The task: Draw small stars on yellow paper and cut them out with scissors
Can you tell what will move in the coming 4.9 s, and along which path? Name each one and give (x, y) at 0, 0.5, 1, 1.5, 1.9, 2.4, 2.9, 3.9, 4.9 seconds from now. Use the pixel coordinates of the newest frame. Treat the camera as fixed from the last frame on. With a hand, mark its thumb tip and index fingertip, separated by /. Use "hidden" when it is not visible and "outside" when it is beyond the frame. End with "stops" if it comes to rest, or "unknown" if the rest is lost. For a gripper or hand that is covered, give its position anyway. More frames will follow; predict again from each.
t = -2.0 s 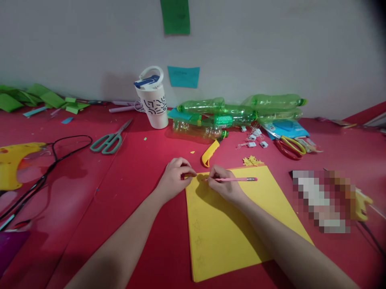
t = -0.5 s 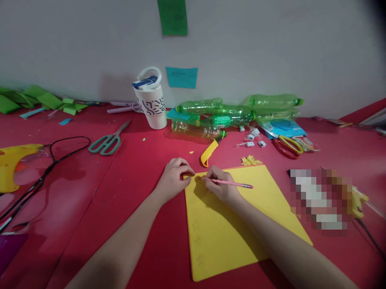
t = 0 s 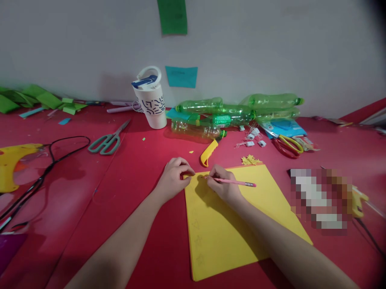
pink pencil: (230, 181) (228, 185) (226, 185) (235, 171) (237, 187) (232, 189) (230, 189) (234, 190) (230, 192)
left hand: (177, 177)/(182, 177) (177, 177)/(181, 176) (178, 177)/(181, 177) (176, 179)/(183, 178) (177, 190)/(183, 179) stops
right hand: (196, 180)/(200, 182) (193, 182)/(198, 185) (193, 185)/(196, 187) (198, 172)/(199, 177) (197, 189)/(199, 188) (196, 190)/(199, 193) (195, 189)/(199, 193) (198, 190)/(202, 193) (194, 190)/(198, 193)

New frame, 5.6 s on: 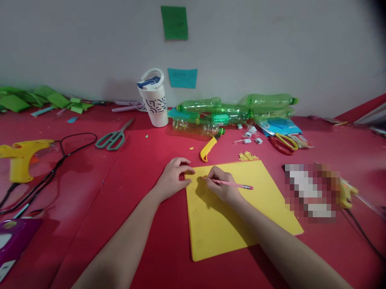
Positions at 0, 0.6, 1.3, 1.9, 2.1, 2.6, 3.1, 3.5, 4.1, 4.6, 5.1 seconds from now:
pink pencil: (229, 184) (230, 184) (226, 188) (236, 179) (234, 194) (231, 192) (232, 191) (232, 191) (234, 192) (234, 192) (230, 194)
right hand: (195, 181)/(198, 184) (197, 182)/(200, 184) (194, 186)/(197, 188) (198, 180)/(201, 181) (196, 193)/(200, 193) (196, 193)/(200, 195) (195, 189)/(201, 192) (196, 187)/(201, 191) (200, 193)/(204, 193) (199, 193)/(203, 194) (193, 191)/(199, 194)

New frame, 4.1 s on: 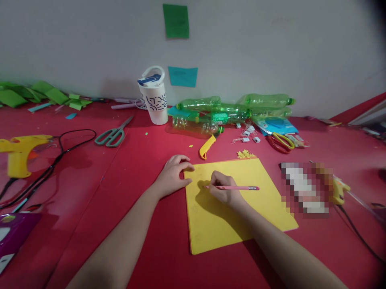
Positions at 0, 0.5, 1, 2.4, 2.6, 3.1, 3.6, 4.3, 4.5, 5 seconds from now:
pink pencil: (232, 188) (232, 188) (228, 190) (233, 193) (231, 194) (228, 195) (230, 192) (239, 199) (236, 199) (234, 198)
right hand: (198, 189)/(203, 190) (197, 190)/(202, 190) (192, 187)/(198, 190) (197, 188)/(201, 191) (196, 190)/(200, 193) (195, 192)/(198, 195) (195, 190)/(199, 192) (201, 199)/(203, 199) stops

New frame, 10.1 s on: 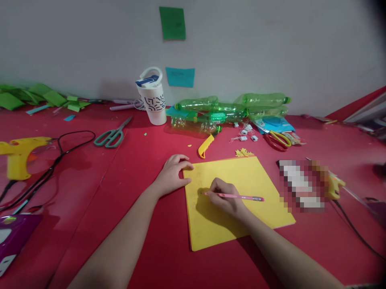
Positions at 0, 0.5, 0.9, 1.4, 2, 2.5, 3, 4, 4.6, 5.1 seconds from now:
pink pencil: (233, 196) (240, 208) (239, 206) (237, 206) (238, 206) (239, 207) (241, 207) (236, 211) (240, 209) (241, 208)
left hand: (176, 180)/(180, 171) (180, 189)/(185, 177) (183, 200)/(189, 175) stops
right hand: (196, 193)/(201, 197) (202, 207)/(202, 206) (202, 207)/(203, 209) (201, 207)/(203, 209) (200, 202)/(202, 205) (203, 205)/(205, 207) (204, 207)/(207, 209) (198, 206)/(200, 210) (204, 204)/(205, 206) (205, 204)/(206, 206)

